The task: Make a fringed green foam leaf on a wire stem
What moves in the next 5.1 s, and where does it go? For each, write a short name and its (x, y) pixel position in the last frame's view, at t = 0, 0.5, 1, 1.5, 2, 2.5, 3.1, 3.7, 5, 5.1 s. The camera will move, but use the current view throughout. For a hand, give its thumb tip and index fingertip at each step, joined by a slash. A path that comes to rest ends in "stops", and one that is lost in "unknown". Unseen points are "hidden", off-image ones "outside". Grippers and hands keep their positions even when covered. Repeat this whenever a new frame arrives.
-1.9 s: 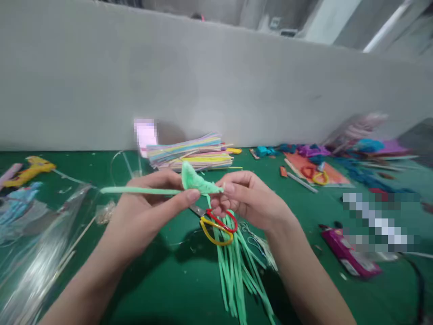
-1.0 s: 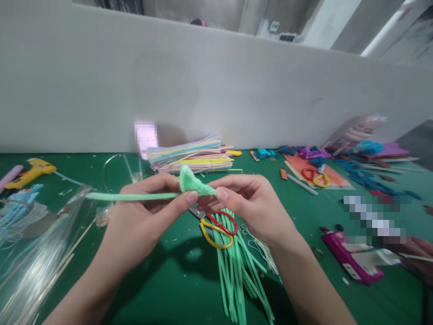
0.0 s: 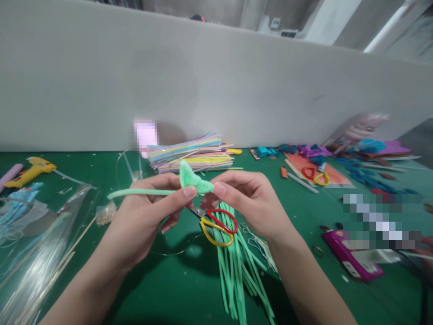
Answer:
green pipe-cleaner leaf on a wire stem: (192, 180) (191, 178) (183, 183) (183, 183) (181, 183) (187, 180) (188, 180) (208, 171) (224, 238) (224, 236)
left hand: (199, 189)/(194, 197) (199, 188)/(193, 197) (198, 192)/(193, 200) (197, 189)/(193, 197) (198, 191)/(193, 200) (196, 186)/(197, 190) (197, 187)/(195, 197) (197, 184)/(195, 187) (216, 231)/(216, 244) (215, 228)/(217, 238)
right hand: (212, 187)/(208, 193) (215, 180)/(212, 182) (203, 193)/(205, 198) (208, 191)/(204, 198) (205, 195)/(207, 194) (208, 184)/(209, 189) (208, 191)/(210, 191) (218, 171)/(220, 183) (213, 201)/(196, 193) (212, 196)/(197, 191)

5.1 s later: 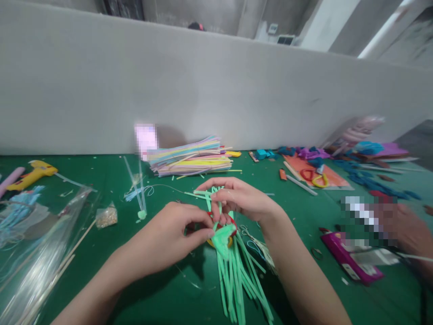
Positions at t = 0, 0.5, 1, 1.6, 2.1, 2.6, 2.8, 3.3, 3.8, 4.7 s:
green pipe-cleaner leaf on a wire stem: (223, 238) (216, 211) (215, 210) (207, 203) (197, 195) (196, 196) (203, 202) (202, 204) (196, 195) (196, 196)
left hand: (213, 230)/(216, 241) (207, 210)/(205, 217) (208, 209)/(207, 216) (204, 206)/(201, 212) (194, 195)/(188, 205) (193, 197)/(188, 208) (198, 204)/(194, 215) (198, 204)/(195, 214) (194, 198)/(196, 198) (198, 204)/(199, 204)
right hand: (210, 199)/(196, 193) (219, 171)/(219, 174) (222, 169)/(221, 172) (226, 174)/(226, 179) (214, 189)/(212, 187) (211, 188)/(210, 177) (215, 174)/(211, 177) (206, 186)/(202, 188) (197, 192)/(198, 188) (200, 191)/(201, 190)

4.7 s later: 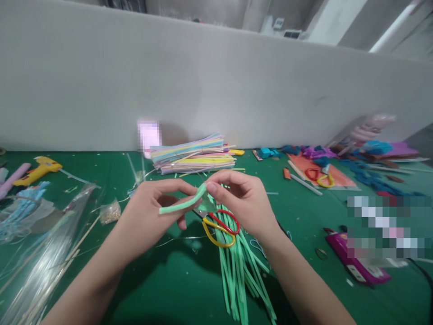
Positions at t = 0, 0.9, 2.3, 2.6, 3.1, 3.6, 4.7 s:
green pipe-cleaner leaf on a wire stem: (201, 194) (209, 208) (216, 201) (216, 201) (216, 197) (214, 200) (203, 177)
scissors with red and yellow handles: (216, 225) (216, 225) (216, 225) (216, 225) (216, 225) (216, 225) (209, 219)
left hand: (202, 202)/(203, 202) (210, 207)/(202, 217) (185, 207)/(200, 205) (186, 207)/(193, 207) (198, 201)/(205, 200) (187, 199)/(201, 197) (186, 188)/(188, 200)
right hand: (204, 188)/(205, 187) (207, 191)/(207, 197) (227, 165)/(219, 177) (217, 192)/(221, 200) (211, 193)/(216, 202) (216, 190)/(221, 202) (217, 225)/(211, 202)

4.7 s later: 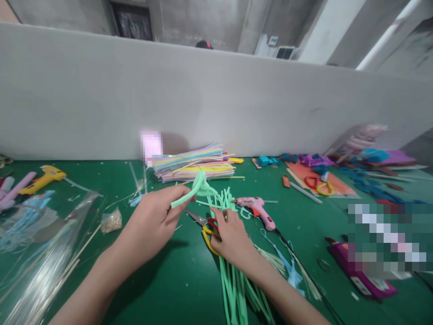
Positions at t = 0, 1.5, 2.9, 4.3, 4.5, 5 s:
green pipe-cleaner leaf on a wire stem: (203, 187) (198, 203) (199, 196) (201, 199) (197, 196) (207, 214)
scissors with red and yellow handles: (210, 228) (234, 169) (231, 194) (219, 207) (221, 195) (213, 220)
left hand: (188, 197)/(189, 209) (198, 215)/(199, 212) (198, 199)/(193, 218) (201, 201)/(194, 210) (199, 196)/(192, 204) (206, 208)/(187, 228)
right hand: (217, 235)/(211, 211) (224, 187)/(232, 163) (235, 192)/(230, 174) (222, 206)/(219, 207) (218, 196)/(222, 196) (216, 199)/(211, 200)

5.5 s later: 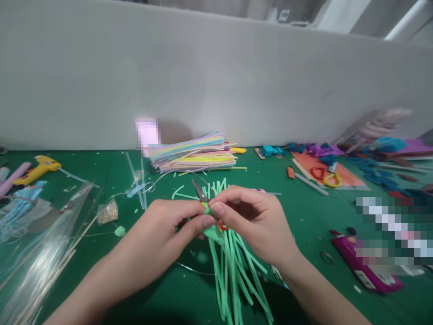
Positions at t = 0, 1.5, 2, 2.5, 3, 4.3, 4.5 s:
green pipe-cleaner leaf on a wire stem: (211, 224) (208, 193) (208, 188) (219, 170) (247, 160) (177, 138) (172, 142)
left hand: (213, 217)/(207, 237) (201, 197)/(197, 210) (205, 198)/(200, 205) (193, 190)/(199, 179) (172, 219)/(179, 222) (180, 240)/(185, 229) (182, 248)/(188, 240)
right hand: (211, 208)/(209, 209) (205, 206)/(209, 213) (206, 199)/(209, 208) (224, 176)/(222, 185) (250, 164)/(247, 170) (169, 223)/(166, 220) (168, 226)/(168, 230)

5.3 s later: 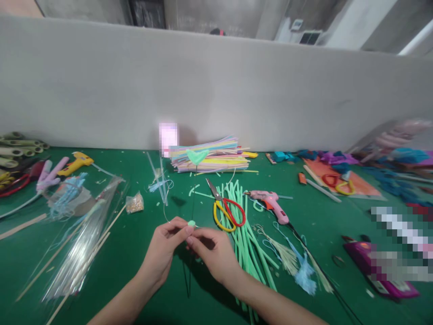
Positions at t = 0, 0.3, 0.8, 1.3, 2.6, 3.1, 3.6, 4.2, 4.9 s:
green pipe-cleaner leaf on a wire stem: (197, 157) (194, 161) (208, 169) (222, 177) (223, 205) (212, 206) (214, 203) (212, 201) (209, 204)
left hand: (195, 227)/(193, 232) (197, 228)/(194, 230) (201, 240)/(193, 247) (174, 214)/(171, 216) (141, 219)/(154, 209) (133, 209)/(153, 189) unknown
right hand: (186, 237)/(184, 245) (186, 242)/(184, 247) (234, 177)/(220, 177) (235, 182)/(232, 185) (228, 184)/(220, 178) (216, 199)/(215, 195) (219, 196)/(219, 191) (213, 195)/(216, 192) (213, 195)/(211, 188)

